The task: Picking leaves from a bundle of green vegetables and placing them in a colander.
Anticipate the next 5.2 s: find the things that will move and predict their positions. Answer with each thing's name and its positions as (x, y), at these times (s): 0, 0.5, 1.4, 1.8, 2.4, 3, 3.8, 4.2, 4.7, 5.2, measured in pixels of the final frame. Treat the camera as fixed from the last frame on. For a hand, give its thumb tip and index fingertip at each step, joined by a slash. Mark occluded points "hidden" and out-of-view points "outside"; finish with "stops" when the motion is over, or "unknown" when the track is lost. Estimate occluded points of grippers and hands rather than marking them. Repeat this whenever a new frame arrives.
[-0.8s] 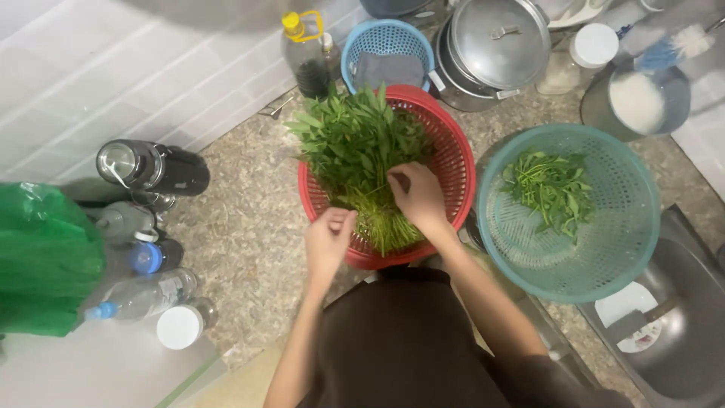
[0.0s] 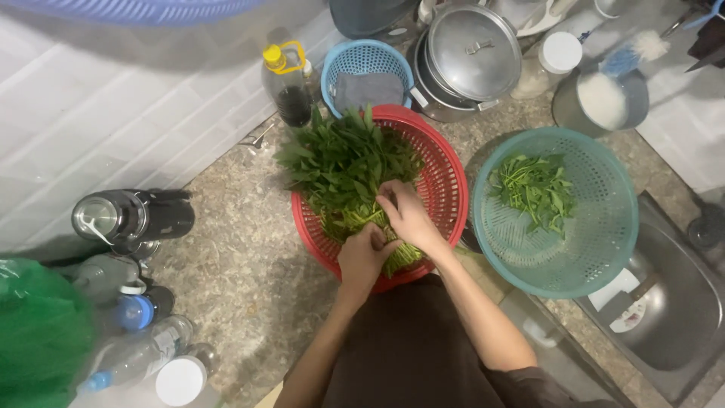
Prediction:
leafy water spinach stalk: hidden (384, 49) (574, 225) (633, 245) (606, 247) (625, 268) (600, 232) (591, 242) (560, 225) hidden
left hand: (400, 244)/(379, 243) (395, 241)/(388, 243) (556, 253)/(540, 238) (621, 260)/(620, 236) (632, 261)/(628, 248) (571, 220)/(562, 227) (576, 259)/(577, 247) (589, 263)/(590, 239) (576, 254)/(576, 245) (506, 210)/(494, 188)
right hand: (379, 198)/(384, 191) (419, 131)/(416, 124) (568, 252)/(568, 242) (627, 268)/(624, 258) (616, 262)/(613, 261) (647, 266)/(632, 253) (599, 258)/(590, 248) (595, 264)/(594, 255) (569, 259)/(564, 256) (606, 279)/(599, 264)

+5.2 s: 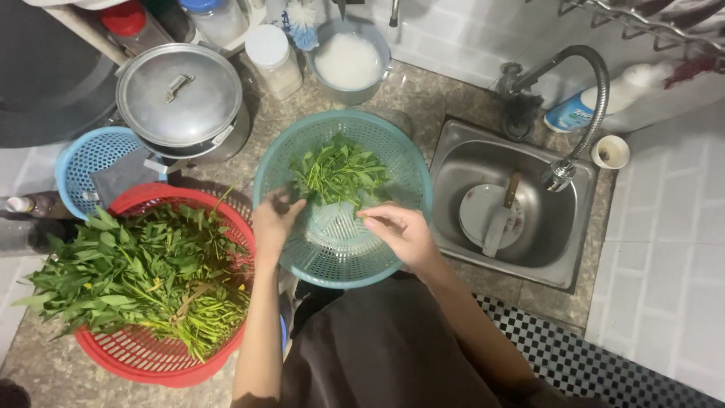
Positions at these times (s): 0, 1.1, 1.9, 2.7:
left hand: (302, 203)/(282, 190) (126, 373)/(124, 362) (193, 307)/(182, 321) (193, 299)/(192, 301)
right hand: (368, 225)/(359, 215) (222, 296)/(214, 292) (174, 280)/(180, 270) (83, 236)/(81, 231)

